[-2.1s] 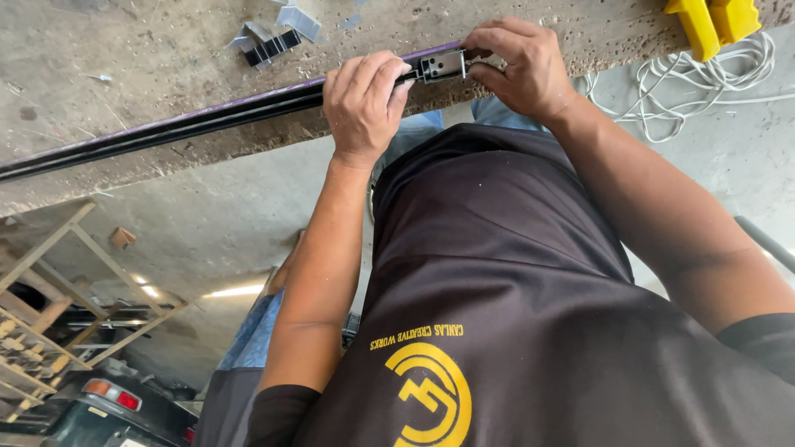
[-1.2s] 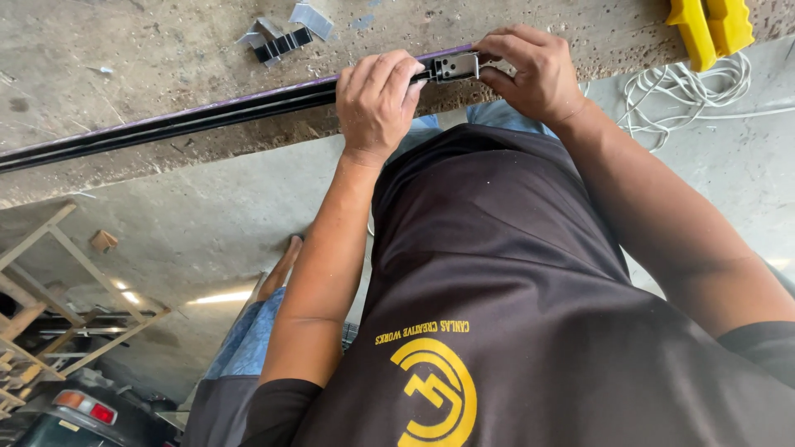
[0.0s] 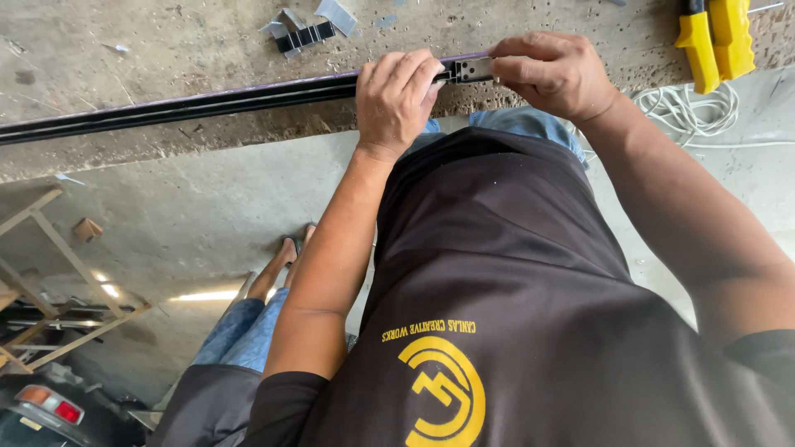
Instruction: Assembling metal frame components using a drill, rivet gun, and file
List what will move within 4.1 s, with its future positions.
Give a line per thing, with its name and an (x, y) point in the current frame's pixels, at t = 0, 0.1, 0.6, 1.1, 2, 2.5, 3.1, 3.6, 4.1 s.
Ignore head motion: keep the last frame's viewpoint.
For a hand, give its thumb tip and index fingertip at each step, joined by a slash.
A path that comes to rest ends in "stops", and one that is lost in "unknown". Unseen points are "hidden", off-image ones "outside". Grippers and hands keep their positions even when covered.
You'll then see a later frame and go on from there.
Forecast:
long black aluminium profile with purple film: (246, 99) (250, 101) (247, 99) (244, 98) (162, 144) (150, 160) (204, 133) outside outside
left hand: (442, 74)/(435, 65) (443, 74)/(434, 65) (439, 72)/(431, 67) (439, 73)/(432, 66) (442, 86)/(454, 81) (354, 90)/(334, 75) (140, 157)/(168, 136) outside outside
right hand: (493, 78)/(491, 69) (492, 86)/(495, 49) stops

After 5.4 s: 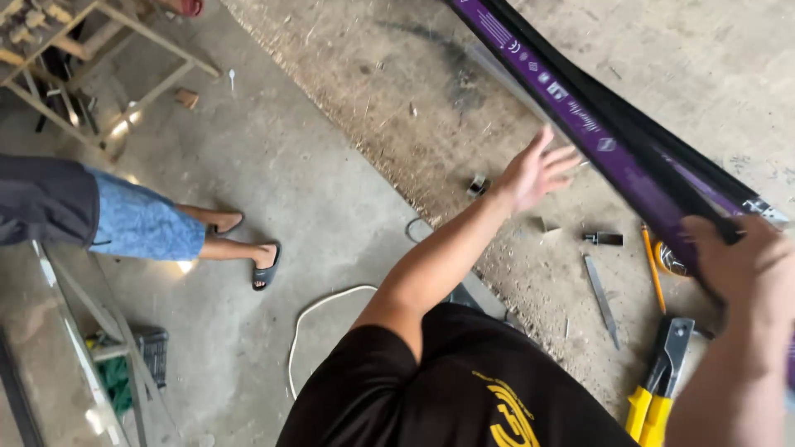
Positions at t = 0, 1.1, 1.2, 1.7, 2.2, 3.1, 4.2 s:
long black aluminium profile with purple film: (578, 112) (440, 188) (444, 186) (437, 180) (440, 189) (461, 200) (448, 180)
left hand: (547, 127)/(558, 130) (430, 148)/(396, 135) (453, 168)/(443, 142) (486, 244)/(488, 223) (484, 243)/(489, 223) (541, 305)/(560, 298) (537, 298)/(560, 283)
right hand: (694, 217)/(726, 234) (530, 300)/(551, 305) (516, 272)/(530, 272) (601, 340)/(615, 341) (582, 364)/(583, 371) (570, 344)/(593, 325) (571, 330)/(585, 320)

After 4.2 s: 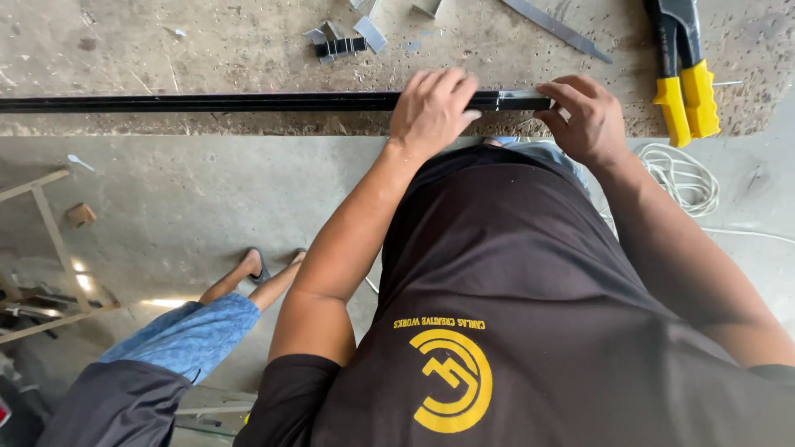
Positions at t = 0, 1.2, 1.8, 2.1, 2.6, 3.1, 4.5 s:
long black aluminium profile with purple film: (273, 102) (316, 100) (328, 102) (333, 100) (338, 100) (335, 99) (358, 104)
small silver angle bracket: (550, 101) (555, 98) (545, 100) (544, 99) (545, 100) (544, 101) (562, 89)
left hand: (478, 110)/(483, 77) (497, 119)/(505, 75) (508, 104)/(507, 94) (508, 103)/(507, 95) (499, 104)/(509, 80) (490, 103)/(508, 80) (536, 95)/(540, 73)
right hand: (534, 113)/(539, 88) (543, 108)/(555, 85) (531, 107)/(545, 83) (536, 117)/(557, 82) (537, 114)/(551, 90) (536, 112)/(548, 92) (563, 97)/(572, 88)

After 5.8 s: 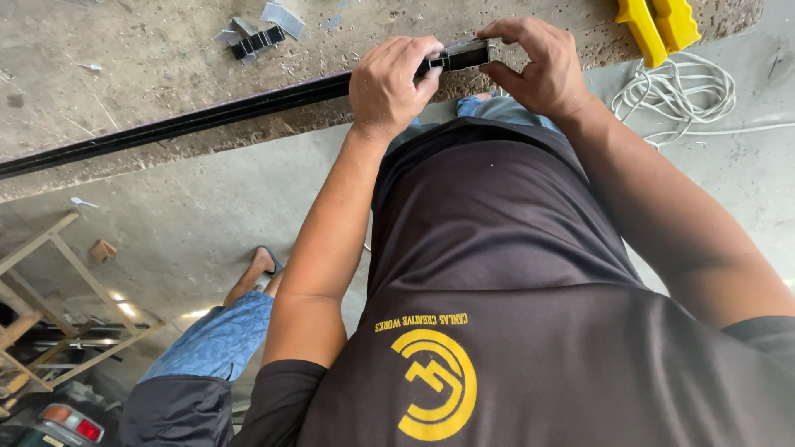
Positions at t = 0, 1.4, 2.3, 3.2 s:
long black aluminium profile with purple film: (244, 109) (261, 101) (248, 104) (243, 106)
left hand: (433, 61)/(435, 51) (457, 62)/(459, 39) stops
right hand: (480, 62)/(487, 36) (502, 66)/(501, 59) (501, 71)/(490, 61) (488, 66)/(488, 37)

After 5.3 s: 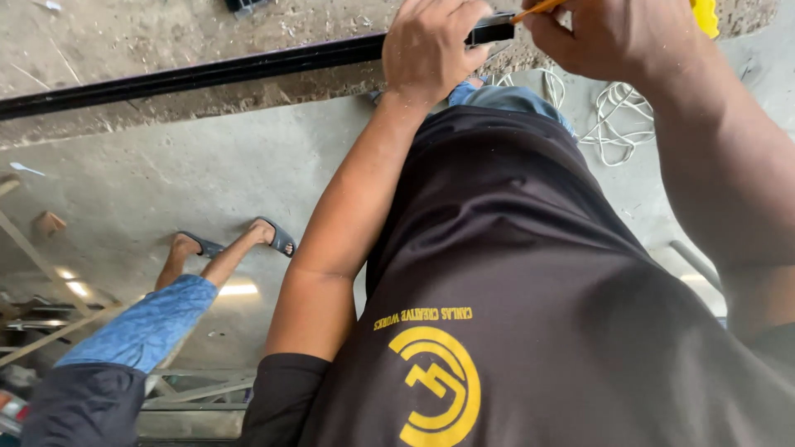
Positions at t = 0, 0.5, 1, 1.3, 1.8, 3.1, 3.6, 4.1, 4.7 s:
long black aluminium profile with purple film: (255, 67) (233, 70) (225, 74) (212, 77) (209, 77) (217, 71) outside stops
orange pencil: hidden (472, 65) (449, 56) (425, 97) (423, 63) outside hidden hidden outside
left hand: (480, 41)/(483, 15) (488, 31)/(480, 15) (487, 31)/(484, 12) (470, 28)/(477, 21) (470, 28)/(476, 23) (478, 33)/(486, 7) outside (312, 133)/(325, 124) (282, 56)/(273, 18)

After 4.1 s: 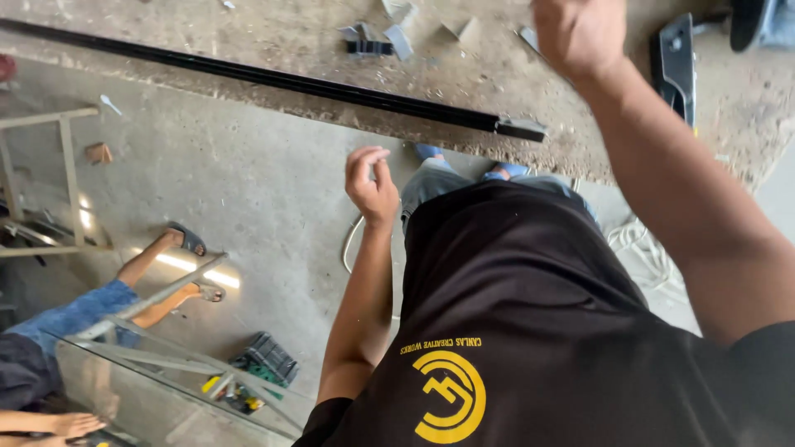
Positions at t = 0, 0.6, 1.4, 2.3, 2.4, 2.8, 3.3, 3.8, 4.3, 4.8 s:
long black aluminium profile with purple film: (273, 79) (273, 79) (273, 79) (273, 79) (273, 79) (273, 79) (273, 79) (364, 70) (374, 75) (374, 75)
small silver angle bracket: hidden hidden (314, 17) (362, 27) (378, 40) (427, 91) (526, 185) (603, 158) (610, 136) (589, 146)
left hand: (374, 156)/(386, 154) (380, 96)/(385, 71) (329, 44)/outside (353, 49)/outside (360, 59)/outside (420, 100)/(432, 64) (469, 176)/(482, 140) (452, 102)/(448, 76) (567, 193)/(572, 145) (529, 174)/(525, 170)
right hand: outside/(555, 21) (510, 43)/(495, 51) (332, 27)/(366, 14) (359, 35)/outside (370, 43)/(372, 3) (411, 92)/(424, 67) (503, 197)/(542, 177) (569, 178)/(610, 140) (580, 156)/(622, 120) (572, 161)/(594, 124)

